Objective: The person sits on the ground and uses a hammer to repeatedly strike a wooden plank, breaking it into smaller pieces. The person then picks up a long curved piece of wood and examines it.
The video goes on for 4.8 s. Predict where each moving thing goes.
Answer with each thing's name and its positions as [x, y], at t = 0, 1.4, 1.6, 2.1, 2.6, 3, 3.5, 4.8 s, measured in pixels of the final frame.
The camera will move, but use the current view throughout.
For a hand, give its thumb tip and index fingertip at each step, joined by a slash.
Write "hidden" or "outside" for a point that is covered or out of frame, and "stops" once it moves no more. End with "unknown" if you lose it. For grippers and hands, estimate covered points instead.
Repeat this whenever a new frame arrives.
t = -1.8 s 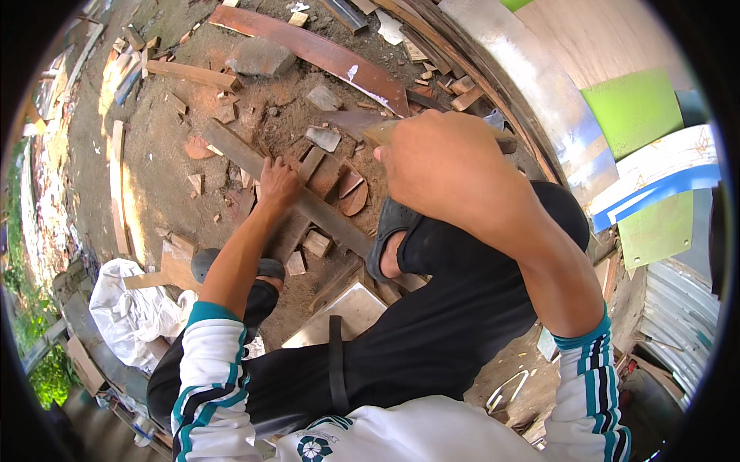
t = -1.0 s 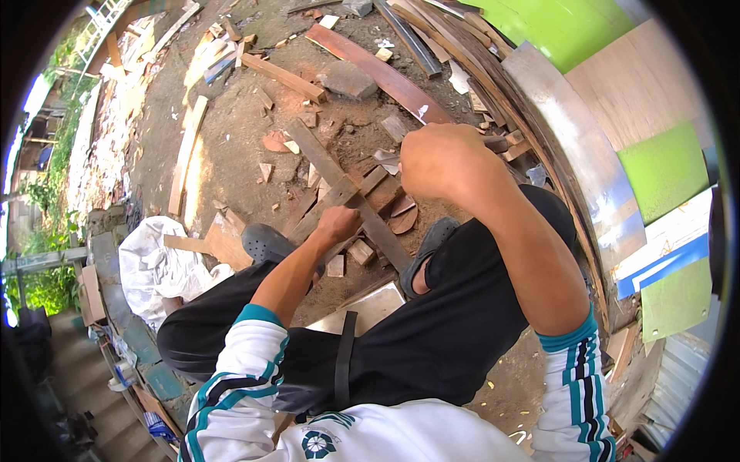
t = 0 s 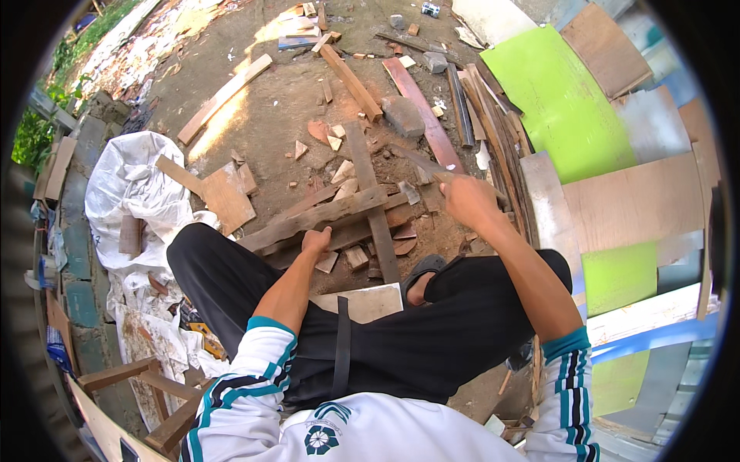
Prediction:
hand saw: [430, 166] [407, 193] stops
pale wooden plank with wavy edge: [310, 221] [291, 234] [288, 222] [275, 176] [288, 153] [306, 148] [293, 147] [272, 130]
straight brown wooden plank: [369, 191] [364, 189] [368, 190] [384, 167] [395, 136] [360, 140] [320, 141] [295, 122]
left hand: [332, 228]/[326, 238] [284, 220]/[283, 235] [276, 208]/[279, 219] [273, 162]/[254, 163] [313, 157]/[282, 153] [330, 164]/[308, 153] [313, 169]/[296, 156] [306, 152]/[295, 153]
right hand: [445, 188]/[457, 196] [375, 275]/[397, 243] [379, 272]/[398, 241] [396, 205]/[410, 185] [396, 173]/[416, 153] [369, 174]/[377, 155] [335, 175]/[339, 156] [325, 167]/[317, 149]

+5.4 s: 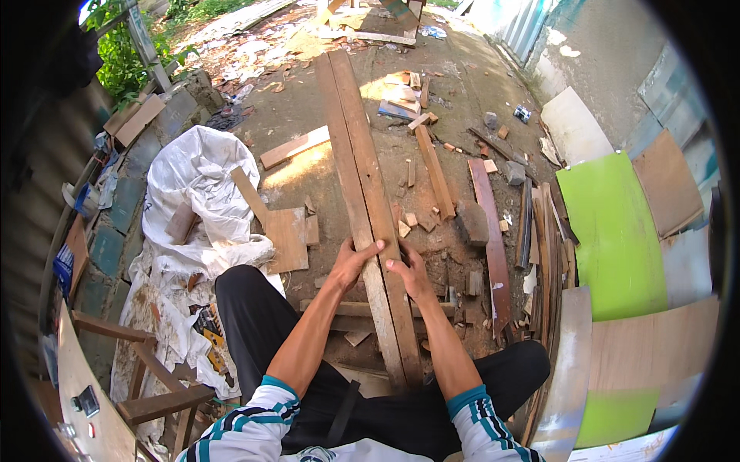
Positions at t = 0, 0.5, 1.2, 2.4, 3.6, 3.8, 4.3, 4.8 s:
pale wooden plank with wavy edge: [357, 214] [360, 258] [338, 251] [326, 277] [379, 267] [411, 242] [416, 245] [426, 246]
straight brown wooden plank: [378, 210] [377, 250] [354, 243] [341, 270] [393, 260] [427, 246] [431, 242] [437, 241]
left hand: [383, 242]/[369, 235] [361, 223]/[361, 224] [342, 236]/[342, 233] [322, 260]/[318, 262] [368, 243]/[364, 248] [402, 234]/[386, 222] [354, 308]/[344, 281] [363, 307]/[360, 278]
right hand: [389, 262]/[391, 240] [435, 301]/[433, 301] [407, 348]/[439, 299] [392, 339]/[412, 299] [412, 333]/[428, 311] [418, 293]/[433, 284] [421, 301]/[450, 289] [424, 278]/[436, 265]

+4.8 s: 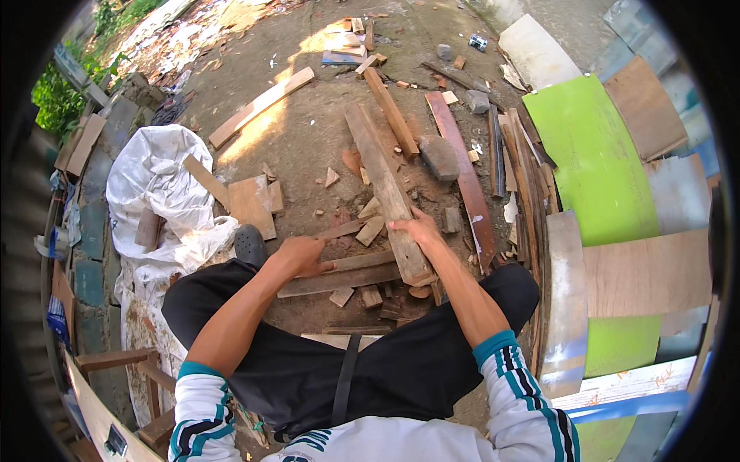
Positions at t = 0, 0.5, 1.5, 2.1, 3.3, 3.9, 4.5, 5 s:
pale wooden plank with wavy edge: [387, 191] [388, 206] [373, 215] [363, 218] [373, 146] [366, 148] stops
straight brown wooden plank: [398, 182] [394, 192] [387, 211] [377, 215] [386, 142] [388, 141] stops
left hand: [332, 268]/[324, 238] [332, 269]/[321, 241] [397, 237]/[398, 244] [388, 244]/[388, 250] [352, 231]/[333, 236] [354, 251]/[334, 249] [358, 277]/[341, 265] [336, 291]/[320, 277]
right hand: [390, 225]/[402, 208] [398, 237]/[406, 225] [383, 287]/[404, 248] [369, 303]/[411, 264] [386, 208]/[403, 182] [410, 191]/[418, 187] [424, 283]/[434, 272] [413, 286]/[432, 271]

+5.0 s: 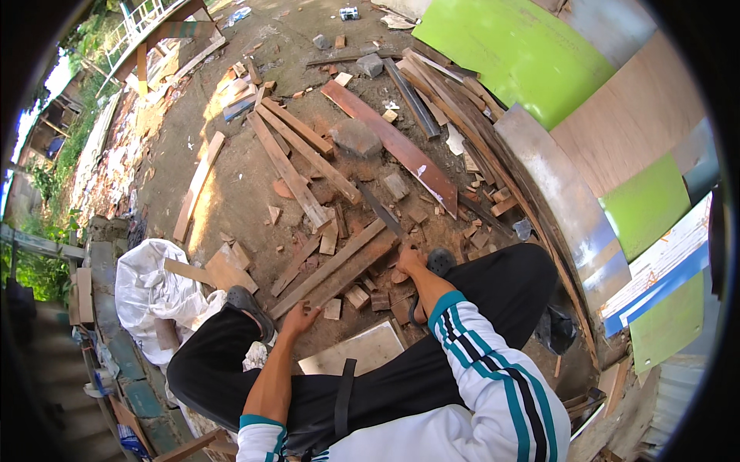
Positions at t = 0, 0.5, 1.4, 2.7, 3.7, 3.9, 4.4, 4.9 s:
long dark weathered plank: [515, 179] [515, 179] [515, 179] [538, 221] [541, 208] [543, 215] [476, 207] [456, 224]
left hand: [320, 308]/[306, 302] [313, 309]/[300, 300] [452, 228]/[454, 235] [386, 244]/[381, 253] [398, 259]/[390, 260] [410, 239]/[403, 239] [384, 218]/[383, 225] [370, 236]/[367, 247]
right hand: [398, 266]/[410, 242] [403, 253]/[414, 229] [446, 212]/[462, 214] [527, 232]/[538, 226] [547, 212]/[555, 209] [552, 220]/[558, 219] [512, 222]/[517, 213] [482, 222]/[492, 223]

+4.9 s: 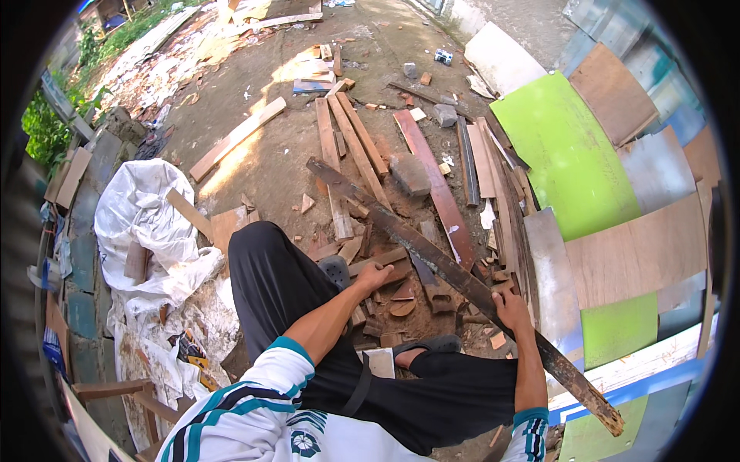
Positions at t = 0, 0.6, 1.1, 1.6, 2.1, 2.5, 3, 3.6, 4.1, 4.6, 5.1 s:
long dark weathered plank: [468, 286] [472, 289] [468, 294] [451, 251] [422, 228] [407, 220] [351, 240] [325, 234] [322, 241] [318, 248] [336, 240]
left hand: [393, 266]/[383, 273] [389, 243]/[384, 255] [374, 216]/[399, 228] [308, 192]/[347, 186] [220, 205]/[255, 183] [210, 253]/[237, 227] [226, 268]/[253, 260] [217, 256]/[243, 238] [222, 250]/[244, 242] [247, 248]/[259, 243] [248, 240]/[261, 235]
right hand: [495, 294]/[500, 297] [485, 301]/[504, 301] [484, 318]/[500, 307] [482, 282]/[503, 250] [441, 241]/[457, 214] [420, 229]/[428, 200] [411, 240]/[399, 210] [409, 220]/[398, 192] [400, 227]/[399, 200] [405, 237]/[401, 210] [420, 237]/[414, 211]

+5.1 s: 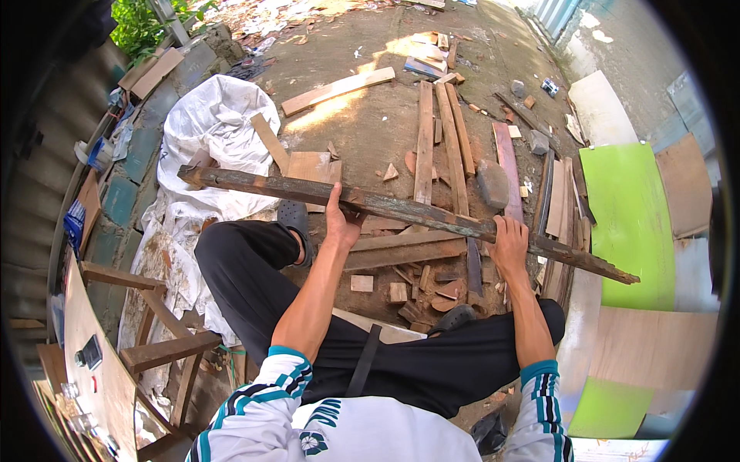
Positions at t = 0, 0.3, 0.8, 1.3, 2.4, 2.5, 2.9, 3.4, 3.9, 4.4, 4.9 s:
long dark weathered plank: [422, 215] [435, 218] [430, 210] [409, 203] [403, 195] [398, 187] [398, 194] [404, 203] [410, 209] [399, 197] [377, 196]
left hand: [338, 183]/[349, 184] [352, 185]/[360, 184] [343, 181]/[360, 185] [294, 168]/[335, 156] [336, 162]/[348, 183] [323, 161]/[345, 178] [328, 166]/[372, 158] [336, 155]/[370, 155] [343, 150]/[368, 151] [302, 162]/[341, 146] [270, 186]/[331, 166]
right hand: [491, 243]/[497, 218] [499, 250]/[507, 222] [501, 252]/[508, 218] [489, 248]/[496, 220] [485, 237]/[490, 256] [486, 234]/[487, 255] [483, 239]/[481, 272] [486, 236]/[476, 266] [489, 240]/[501, 263] [485, 243]/[492, 244] [478, 244]/[495, 229]

